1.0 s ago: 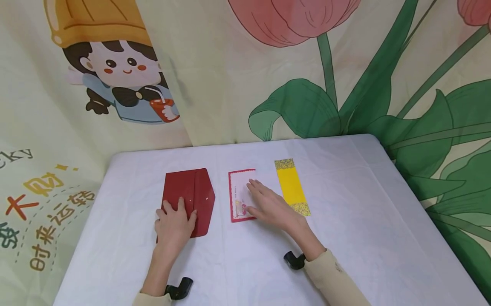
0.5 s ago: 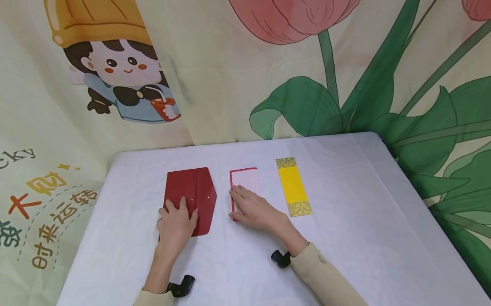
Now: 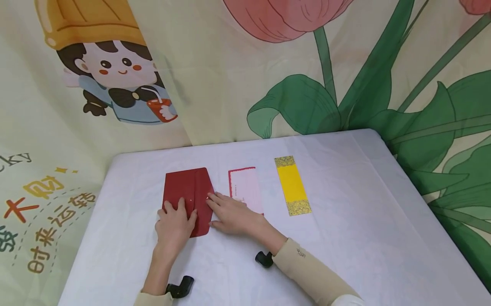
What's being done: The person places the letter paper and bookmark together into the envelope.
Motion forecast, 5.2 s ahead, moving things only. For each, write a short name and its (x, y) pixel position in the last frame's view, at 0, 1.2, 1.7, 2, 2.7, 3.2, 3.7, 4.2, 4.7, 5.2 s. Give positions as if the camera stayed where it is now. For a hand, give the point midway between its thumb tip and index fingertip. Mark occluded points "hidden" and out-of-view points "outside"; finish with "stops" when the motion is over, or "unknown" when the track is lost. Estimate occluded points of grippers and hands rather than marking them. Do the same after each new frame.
left hand: (177, 206) (182, 212) (186, 221) stops

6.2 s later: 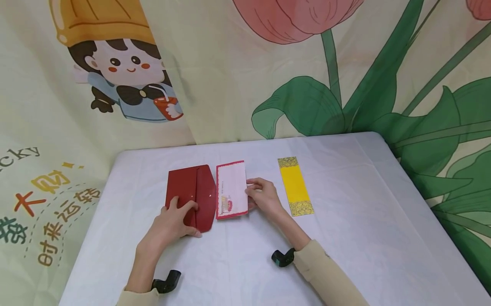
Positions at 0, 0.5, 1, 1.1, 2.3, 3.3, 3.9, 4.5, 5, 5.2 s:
white letter paper with red border: (232, 190) (222, 193) (217, 193) (215, 193) (208, 194) (204, 195) (201, 196) (199, 194) stops
right hand: (233, 185) (224, 187) (218, 188) (216, 188) (206, 189) (200, 191) (194, 192) (190, 192) (187, 194) (187, 195)

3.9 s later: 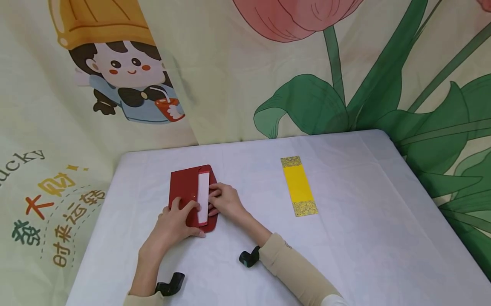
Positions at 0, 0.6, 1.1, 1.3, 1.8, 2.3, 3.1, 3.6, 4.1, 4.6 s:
right hand: (197, 192) (193, 192) (190, 195) (190, 196) (205, 199) (224, 197) (258, 190) (275, 189) (277, 193) (279, 191)

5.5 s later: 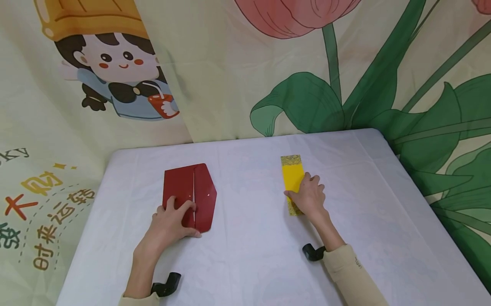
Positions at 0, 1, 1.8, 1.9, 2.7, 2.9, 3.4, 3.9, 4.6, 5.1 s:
yellow bookmark with patterned ends: (294, 183) (282, 183) (268, 185) (266, 186) (250, 190) (246, 190) (237, 191) (228, 192) (217, 192) (212, 193)
right hand: (282, 183) (278, 180) (265, 182) (263, 182) (245, 186) (241, 186) (232, 187) (224, 188) (213, 188) (208, 189)

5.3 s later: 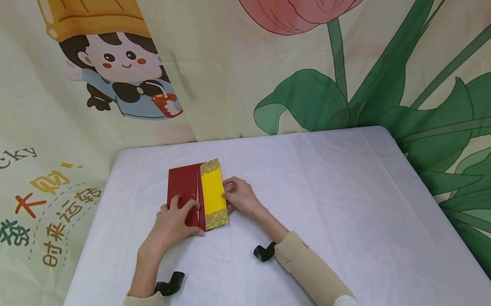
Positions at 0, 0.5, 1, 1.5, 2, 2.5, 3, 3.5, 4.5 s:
yellow bookmark with patterned ends: (213, 192) (209, 194) (208, 195) (205, 196) (204, 196) (203, 197) (202, 196) (200, 197) hidden
right hand: (210, 188) (205, 191) (204, 192) (201, 194) (200, 196) (196, 196) (195, 197) (191, 198) (198, 199)

